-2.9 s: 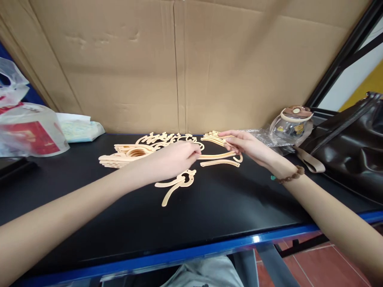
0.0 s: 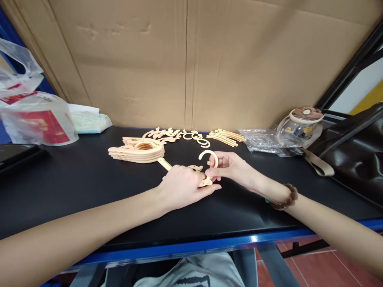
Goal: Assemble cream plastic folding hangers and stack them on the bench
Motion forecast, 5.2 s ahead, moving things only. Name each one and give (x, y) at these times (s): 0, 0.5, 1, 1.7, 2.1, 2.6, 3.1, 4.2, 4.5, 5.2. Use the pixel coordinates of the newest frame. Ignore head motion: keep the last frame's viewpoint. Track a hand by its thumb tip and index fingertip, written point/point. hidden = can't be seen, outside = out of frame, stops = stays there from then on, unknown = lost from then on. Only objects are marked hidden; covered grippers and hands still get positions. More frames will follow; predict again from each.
cream plastic hanger hook: (214, 159) (213, 134) (204, 133) (202, 129) (202, 130) (204, 137) (214, 144) (210, 141) (206, 134) (226, 128)
cream curved hanger arm: (181, 175) (177, 163) (175, 162) (182, 170) (183, 171) (183, 173) (187, 175) (187, 172) (180, 167) (211, 156)
cream curved hanger arm: (214, 163) (214, 163) (216, 155) (238, 157) (230, 153) (217, 163) (220, 167) (220, 169) (215, 165) (248, 167)
left hand: (219, 185)/(198, 189) (203, 158)/(202, 160) (200, 156)/(202, 160) (201, 153)/(205, 154) (203, 153)/(206, 154) (203, 157)/(209, 156) (208, 165)/(215, 165) (208, 168)/(213, 167) (204, 160)/(210, 158) (200, 158)/(204, 161)
right hand: (205, 175)/(214, 170) (218, 150)/(216, 153) (223, 156)/(222, 160) (233, 155)/(219, 150) (224, 153)/(231, 159) (219, 166)/(216, 170) (221, 171)/(214, 171) (221, 173)/(218, 175) (216, 166)/(216, 172) (213, 159)/(210, 136)

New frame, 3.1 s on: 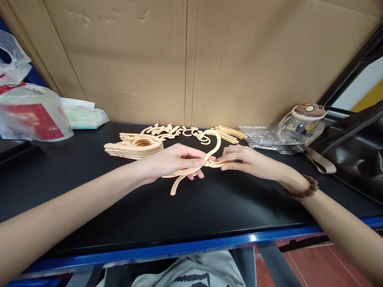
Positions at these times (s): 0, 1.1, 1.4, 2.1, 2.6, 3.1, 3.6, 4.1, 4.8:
cream plastic hanger hook: (215, 140) (211, 137) (207, 130) (228, 123) (247, 129) (242, 130) (238, 127) stops
cream curved hanger arm: (187, 171) (187, 169) (180, 164) (211, 152) (217, 148) (212, 155) (212, 158) stops
cream curved hanger arm: (221, 164) (222, 165) (217, 162) (251, 164) (278, 165) (274, 167) hidden hidden hidden
cream notched hanger end piece: hidden hidden hidden hidden (190, 162) (190, 147) (189, 161) stops
left hand: (209, 162)/(216, 162) (209, 164)/(214, 163) (204, 157)/(211, 155) (200, 154)/(204, 157) (192, 164)/(191, 160) (192, 149)/(188, 159) (204, 163)/(184, 170) (205, 163)/(186, 169) (204, 166)/(186, 172)
right hand: (222, 168)/(214, 168) (222, 170)/(219, 172) (217, 163)/(217, 169) (214, 156)/(211, 132) (220, 152)/(216, 150) (216, 158)/(209, 155) (215, 164)/(206, 158) (214, 164)/(206, 160) (216, 164)/(208, 162)

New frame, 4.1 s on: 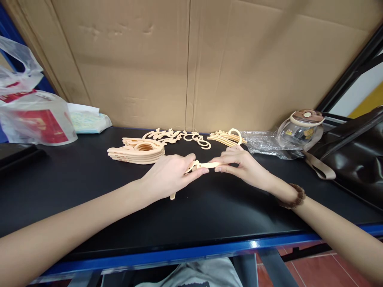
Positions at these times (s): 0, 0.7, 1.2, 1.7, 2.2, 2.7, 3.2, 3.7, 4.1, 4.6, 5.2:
cream plastic hanger hook: (237, 134) (238, 134) (235, 138) (234, 144) (233, 145) (232, 145) (234, 144) (239, 139) (233, 129) (223, 140) (207, 150)
cream curved hanger arm: (212, 165) (212, 165) (211, 169) (212, 169) (212, 170) (212, 171) (211, 167) (211, 166) (214, 159) (211, 164) (205, 164)
cream curved hanger arm: hidden hidden (267, 172) (271, 173) (272, 174) (274, 174) (259, 164) (248, 156) (241, 151) (230, 155) (218, 158)
cream notched hanger end piece: (191, 166) (192, 167) (192, 169) (193, 168) (193, 168) (194, 170) (191, 166) (187, 163) (185, 160) (205, 149) hidden
left hand: (207, 168)/(187, 173) (205, 170)/(187, 177) (203, 174)/(186, 179) (201, 173)/(184, 176) (201, 173)/(184, 175) (201, 173)/(185, 174) (201, 169)/(188, 169) (199, 169)/(192, 168) (196, 164)/(193, 163) (194, 157)/(204, 160) (184, 158)/(194, 163)
right hand: (215, 169)/(207, 165) (217, 169)/(209, 166) (215, 172)/(211, 173) (216, 173)/(211, 175) (215, 175)/(208, 176) (215, 175)/(205, 175) (215, 172)/(211, 175) (214, 171)/(214, 173) (227, 157)/(223, 155) (224, 161)/(218, 155) (219, 166)/(217, 160)

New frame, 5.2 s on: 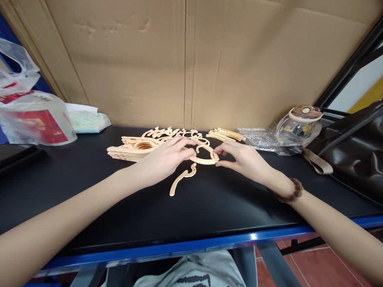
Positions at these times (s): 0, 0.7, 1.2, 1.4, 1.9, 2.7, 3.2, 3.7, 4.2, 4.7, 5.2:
cream plastic hanger hook: (205, 147) (203, 159) (197, 153) (195, 152) (195, 154) (199, 164) (202, 173) (196, 163) (191, 153) (188, 149) (191, 152)
cream curved hanger arm: (203, 161) (199, 167) (196, 160) (194, 160) (193, 164) (195, 178) (192, 186) (184, 171) (178, 158) (176, 156) (179, 158)
cream curved hanger arm: (215, 155) (210, 157) (215, 159) (217, 159) (217, 160) (219, 160) (213, 174) (211, 165) (218, 179) (215, 178) (217, 181)
cream notched hanger end piece: (181, 176) (181, 176) (181, 176) (181, 176) (224, 184) (237, 175) (242, 158) (236, 161) (237, 163) (240, 177) (242, 182)
left hand: (182, 156)/(193, 160) (185, 157)/(196, 158) (172, 156)/(189, 159) (176, 155)/(187, 158) (176, 159)/(190, 160) (185, 181)/(199, 174) (179, 171)/(189, 184) (221, 171)/(207, 166) (221, 185)/(224, 184) (229, 183)/(217, 182) (228, 187)/(217, 185)
right hand: (217, 163)/(215, 157) (210, 181)/(212, 174) (208, 172)/(205, 164) (199, 192)/(186, 181) (215, 186)/(223, 183) (229, 166)/(236, 165) (243, 158)/(245, 160) (234, 163)/(237, 164) (232, 167)/(238, 167) (235, 179)/(238, 181) (235, 187)/(240, 188)

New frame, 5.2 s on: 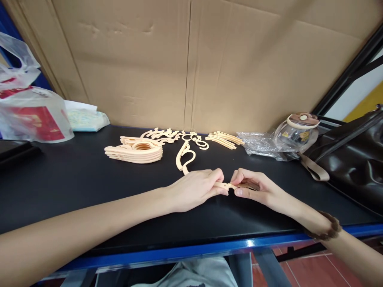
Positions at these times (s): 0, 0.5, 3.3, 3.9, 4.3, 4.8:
cream plastic hanger hook: (191, 155) (190, 155) (185, 160) (193, 164) (192, 165) (206, 172)
cream curved hanger arm: (178, 160) (174, 160) (173, 156) (180, 159) (183, 172) (198, 183)
cream curved hanger arm: (215, 185) (214, 189) (212, 184) (213, 177) (212, 179) (213, 172)
cream notched hanger end piece: (186, 147) (179, 148) (173, 151) (179, 153) (176, 154) (182, 167)
cream notched hanger end piece: (241, 187) (240, 190) (250, 187) (234, 157) (233, 177) (201, 161)
left hand: (227, 191)/(216, 189) (228, 196)/(216, 194) (161, 173)/(193, 169) (187, 176)/(196, 182) (190, 175)/(197, 171) (191, 174)/(207, 171)
right hand: (234, 192)/(238, 192) (231, 203)/(234, 198) unknown

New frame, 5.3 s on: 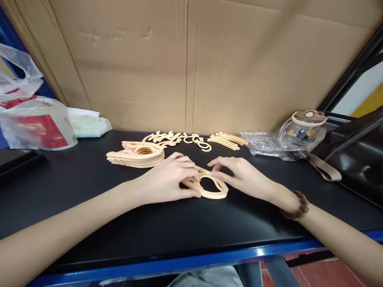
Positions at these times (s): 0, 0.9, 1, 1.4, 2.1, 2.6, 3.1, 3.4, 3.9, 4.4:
cream plastic hanger hook: (211, 178) (137, 178) (138, 177) (139, 174) stops
cream curved hanger arm: (208, 195) (138, 192) (139, 191) (142, 188) stops
cream curved hanger arm: (218, 179) (144, 173) (146, 172) (146, 170) (143, 168) stops
cream notched hanger end piece: (191, 184) (111, 193) (114, 192) (118, 188) (111, 186) stops
cream notched hanger end piece: (201, 171) (152, 174) (148, 174) (122, 176) (118, 173) stops
pair of cream notched hanger end pieces: hidden hidden hidden (158, 136) (158, 136) (165, 131) (167, 116) (209, 179) stops
cream plastic hanger hook: (205, 146) (205, 146) (205, 146) (205, 146) (205, 146) (205, 146) (205, 146) (205, 146) (207, 148) (208, 166)
left hand: (201, 197)/(201, 185) (125, 190)/(148, 175) (127, 188)/(149, 174) (139, 178)/(157, 165) (160, 143)/(158, 141) (161, 135)/(160, 135) (162, 124)/(159, 122) (199, 179)/(198, 177) (195, 176)/(200, 177) (195, 176)/(199, 173)
right hand: (213, 173)/(207, 168) (212, 176)/(206, 176) (212, 177)/(205, 177) (211, 180)/(205, 183) (211, 181)/(206, 185) (209, 181)/(205, 185) (214, 164)/(212, 165) (205, 152)/(207, 144) (207, 155)/(206, 144) (221, 151)/(216, 144)

